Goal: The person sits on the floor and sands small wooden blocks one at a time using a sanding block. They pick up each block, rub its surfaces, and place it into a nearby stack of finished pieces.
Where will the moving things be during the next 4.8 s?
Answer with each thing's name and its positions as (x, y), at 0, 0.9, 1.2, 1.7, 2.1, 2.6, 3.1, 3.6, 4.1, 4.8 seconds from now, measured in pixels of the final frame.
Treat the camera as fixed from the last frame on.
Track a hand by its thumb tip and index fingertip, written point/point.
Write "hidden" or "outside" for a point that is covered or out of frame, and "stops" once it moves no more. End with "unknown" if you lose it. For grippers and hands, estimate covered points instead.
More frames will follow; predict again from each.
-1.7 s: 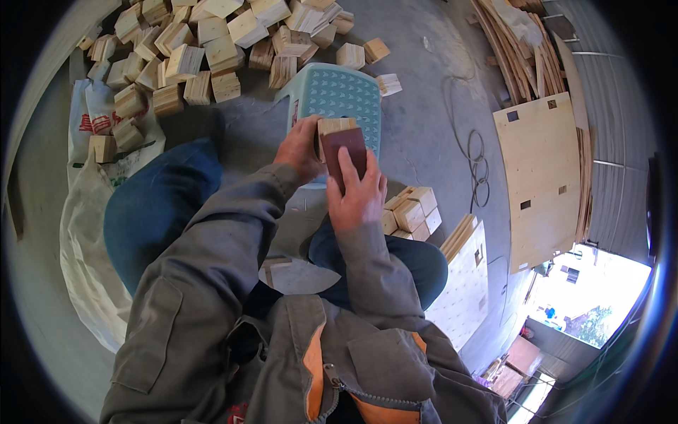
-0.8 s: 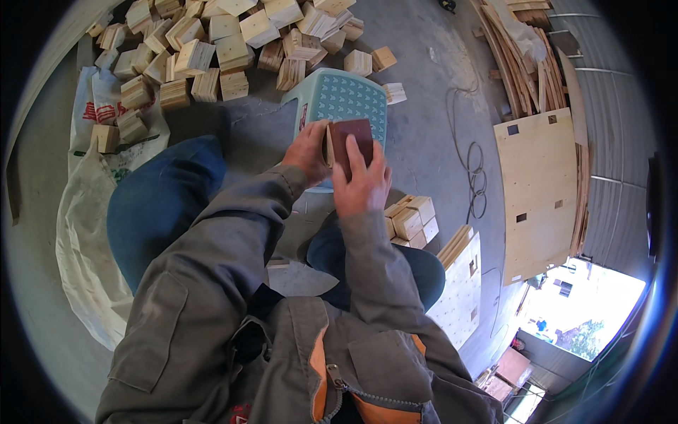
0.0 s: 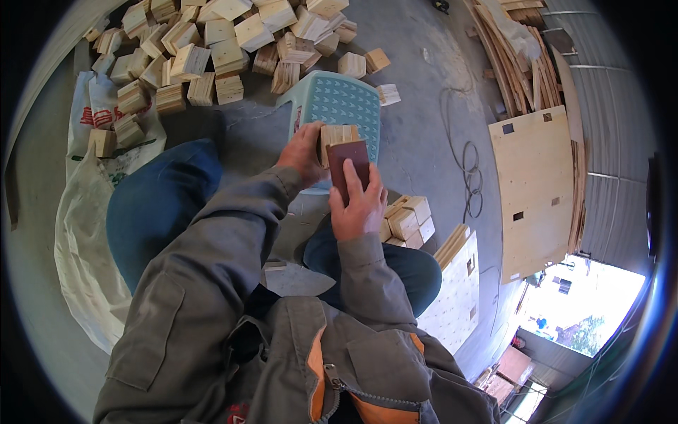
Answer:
layered plywood block: (338, 139) (342, 138) (340, 146) (344, 146) (346, 149) (343, 146) (343, 137) (327, 150) stops
reddish-brown sanding block: (349, 167) (354, 168) (364, 106) (370, 182) (365, 115) (372, 193) (397, 203) (372, 192) (374, 192) (355, 111)
left hand: (335, 166)/(325, 126) (332, 166)/(327, 127) (334, 173)/(327, 129) (334, 171)/(326, 126) (335, 173)/(330, 130) (319, 157)/(318, 135) (328, 142)/(336, 115) (317, 186)/(325, 136) (323, 179)/(312, 120) (330, 178)/(321, 129)
right hand: (334, 191)/(347, 162) (338, 193)/(353, 164) (352, 122)/(370, 97) (365, 190)/(378, 167) (368, 121)/(371, 102) (371, 201)/(380, 179) (394, 211)/(406, 192) (369, 202)/(383, 182) (358, 210)/(384, 186) (340, 131)/(353, 105)

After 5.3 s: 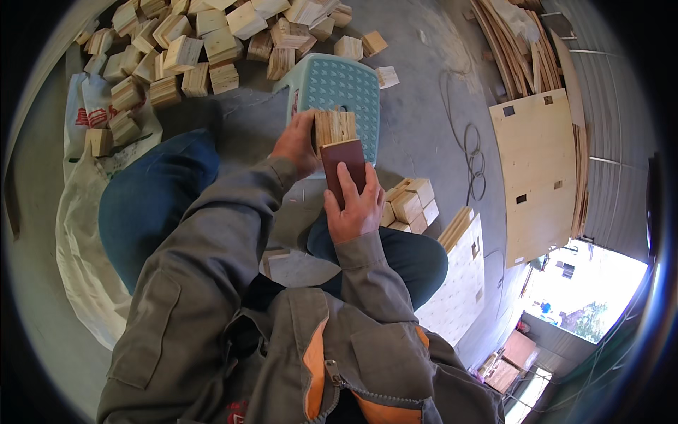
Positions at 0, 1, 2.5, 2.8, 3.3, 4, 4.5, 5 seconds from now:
reddish-brown sanding block: (344, 169) (346, 138) (359, 152) (357, 162) (361, 101) (368, 106) (371, 158) (364, 100)
right hand: (329, 193)/(339, 164) (332, 164)/(343, 134) (343, 176)/(357, 145) (342, 185)/(355, 155) (345, 121)/(360, 93) (354, 126)/(368, 99) (354, 179)/(374, 151) (352, 120)/(366, 93)

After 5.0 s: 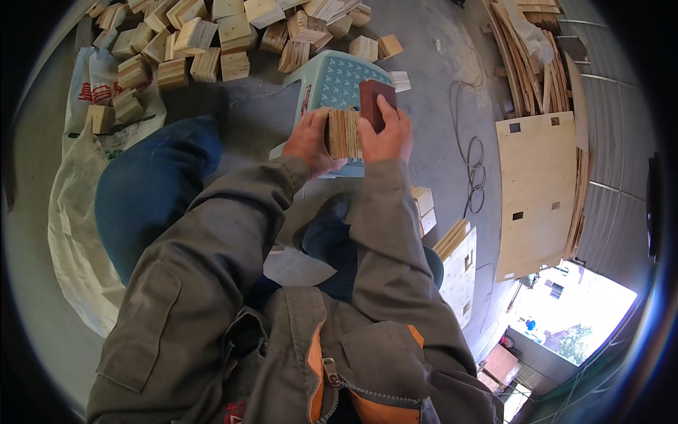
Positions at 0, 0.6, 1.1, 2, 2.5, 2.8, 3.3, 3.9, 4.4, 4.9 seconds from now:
layered plywood block: (345, 134) (348, 127) (350, 134) (341, 132) (341, 132) (341, 132) (346, 133) (364, 120) (358, 132) (356, 131)
reddish-brown sanding block: (377, 104) (355, 166) (393, 111) (369, 146) (368, 145) (367, 145) (369, 144) (390, 172) (380, 170) (378, 169)
left hand: (343, 158)/(332, 110) (343, 152)/(332, 110) (342, 157)/(334, 109) (340, 95)/(343, 84) (333, 86)/(333, 92) (292, 74)/(289, 65) (336, 137)/(323, 98) (329, 139)/(345, 101) (328, 143)/(333, 93) (339, 154)/(336, 101)
right hand: (363, 122)/(380, 97) (338, 191)/(353, 162) (377, 125)/(399, 103) (349, 167)/(370, 140) (346, 168)/(368, 140) (347, 166)/(369, 139) (351, 165)/(377, 141) (374, 181)/(398, 167) (365, 182)/(390, 165) (355, 188)/(386, 166)

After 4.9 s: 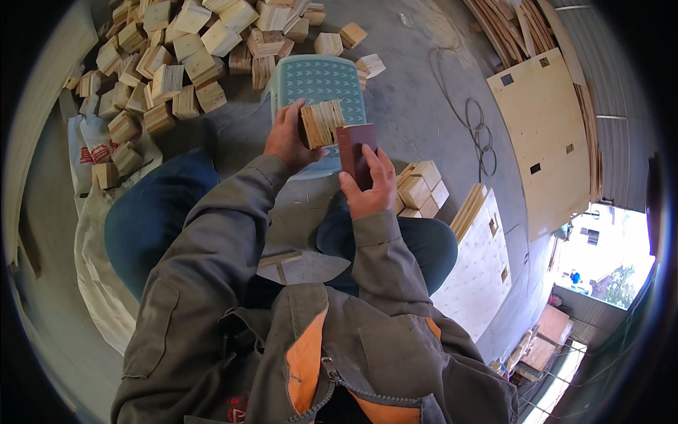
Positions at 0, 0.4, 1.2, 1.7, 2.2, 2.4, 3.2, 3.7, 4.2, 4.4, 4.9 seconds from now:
reddish-brown sanding block: (358, 154) (345, 146) (341, 156) (335, 79) (338, 158) (333, 127) (343, 158) (337, 76) (357, 150) (353, 108) (359, 115)
left hand: (321, 151)/(304, 102) (324, 150)/(309, 107) (318, 130)/(315, 120) (333, 148)/(320, 119) (317, 128)/(320, 125) (331, 147)/(322, 126) (331, 141)/(317, 117) (334, 150)/(318, 117) (329, 147)/(315, 108) (328, 148)/(314, 108) (328, 146)/(318, 120)
right hand: (341, 178)/(365, 148) (332, 168)/(344, 138) (330, 181)/(341, 148) (326, 102)/(337, 74) (328, 183)/(336, 151) (325, 155)/(332, 124) (332, 183)/(341, 152) (329, 99)/(341, 71) (344, 173)/(357, 142) (342, 131)/(354, 101) (346, 137)/(361, 108)

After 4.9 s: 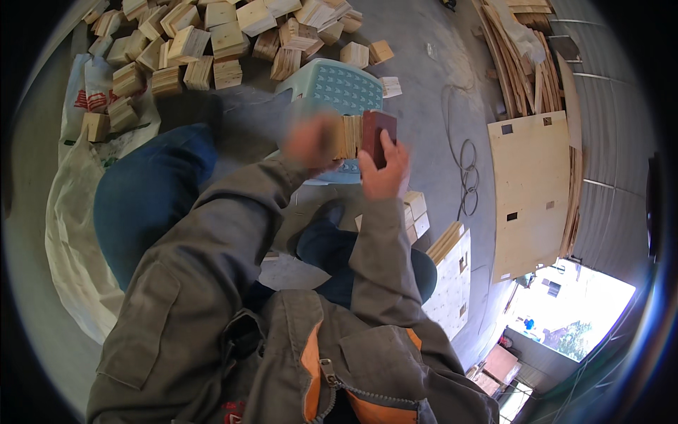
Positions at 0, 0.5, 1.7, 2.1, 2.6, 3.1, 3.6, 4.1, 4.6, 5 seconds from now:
layered plywood block: (346, 137) (343, 137) (358, 133) (361, 137) (335, 134) stops
reddish-brown sanding block: (378, 138) (373, 130) (388, 190) (389, 196) (382, 180) (362, 117) (364, 181) (378, 111) (365, 170) (370, 137)
left hand: (337, 158)/(334, 130) (339, 161)/(335, 126) (335, 145)/(339, 118) (337, 144)/(346, 112) (321, 152)/(337, 99) (319, 156)/(326, 101) (321, 153)/(327, 101) stops
right hand: (360, 155)/(381, 132) (357, 151)/(378, 125) (373, 204)/(399, 184) (375, 209)/(398, 191) (365, 195)/(392, 176) (348, 134)/(371, 112) (345, 199)/(368, 174) (361, 128)/(382, 108) (349, 187)/(370, 162) (354, 157)/(378, 133)

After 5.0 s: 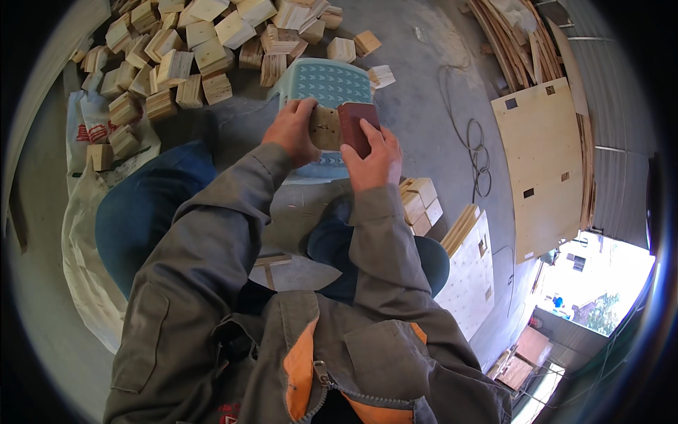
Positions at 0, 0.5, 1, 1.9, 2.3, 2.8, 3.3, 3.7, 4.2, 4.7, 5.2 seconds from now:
layered plywood block: (326, 128) (328, 129) (314, 124) (321, 126) (309, 135) (293, 128) (324, 129) (328, 134) (337, 130) (333, 135) (333, 135)
reddish-brown sanding block: (359, 128) (385, 167) (382, 175) (385, 171) (387, 165) (381, 162) (383, 170) (381, 165) (383, 169) (378, 168) (376, 164)
left hand: (316, 150)/(314, 104) (320, 153)/(316, 94) (309, 117)/(288, 96) (335, 139)/(310, 85) (307, 141)/(317, 87) (295, 143)/(291, 81) (319, 156)/(314, 96) (320, 161)/(329, 111) (338, 152)/(343, 140) (339, 130)/(337, 128) (311, 201)/(311, 195)
right hand: (347, 150)/(367, 122) (371, 179)/(391, 159) (366, 193)/(391, 170) (371, 188)/(395, 168) (371, 183)/(395, 163) (366, 180)/(388, 159) (368, 186)/(391, 167) (367, 181)/(391, 162) (369, 186)/(392, 167) (364, 184)/(388, 163) (363, 181)/(385, 162)

